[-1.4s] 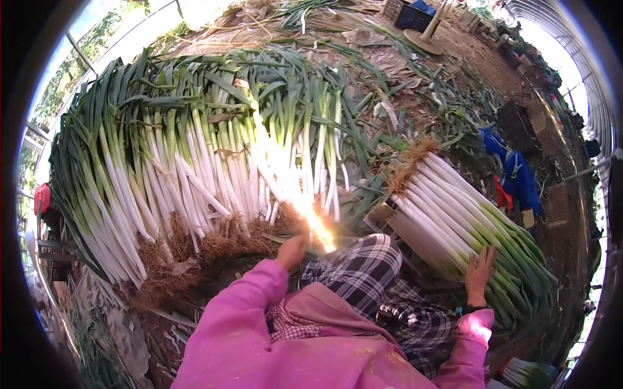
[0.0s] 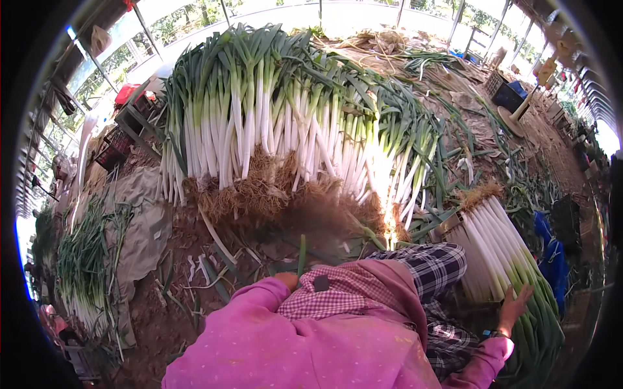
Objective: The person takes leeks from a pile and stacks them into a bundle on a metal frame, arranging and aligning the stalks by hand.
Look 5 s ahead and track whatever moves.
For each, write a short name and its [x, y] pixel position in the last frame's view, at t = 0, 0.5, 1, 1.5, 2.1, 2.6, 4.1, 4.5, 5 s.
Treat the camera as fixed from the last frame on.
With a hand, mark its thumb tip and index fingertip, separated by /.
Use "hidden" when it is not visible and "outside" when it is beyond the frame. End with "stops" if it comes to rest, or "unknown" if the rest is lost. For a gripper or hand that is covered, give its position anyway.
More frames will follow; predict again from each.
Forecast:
long leek with white stalk: hidden hidden hidden [266, 103] [318, 123] stops
left hand: [299, 284]/[297, 280] [335, 249]/[331, 244] [355, 206]/[350, 205] [285, 69]/[276, 60] [320, 12]/outside [351, 116]/[362, 111] [338, 147]/[338, 147] [365, 174]/[368, 172] [324, 197]/[324, 197]
right hand: [513, 285]/[527, 281] [528, 329]/[539, 328] outside [453, 341]/[471, 347] [446, 322]/[464, 328] [442, 323]/[459, 328] unknown

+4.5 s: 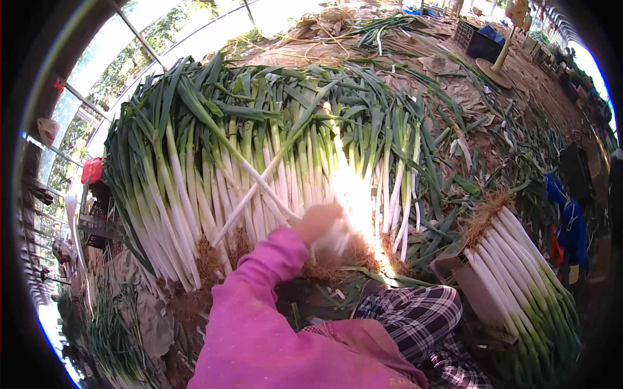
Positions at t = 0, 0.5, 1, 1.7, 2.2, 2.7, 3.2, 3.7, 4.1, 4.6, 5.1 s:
left hand: [338, 218]/[342, 214] [295, 266]/[297, 265] [336, 284]/[332, 283] [328, 296]/[325, 292] [326, 297]/[319, 295] [343, 279]/[335, 275] [430, 238]/[429, 235] [359, 257]/[357, 254] [346, 243]/[344, 240] [463, 270]/[453, 271] [414, 304]/[413, 286]

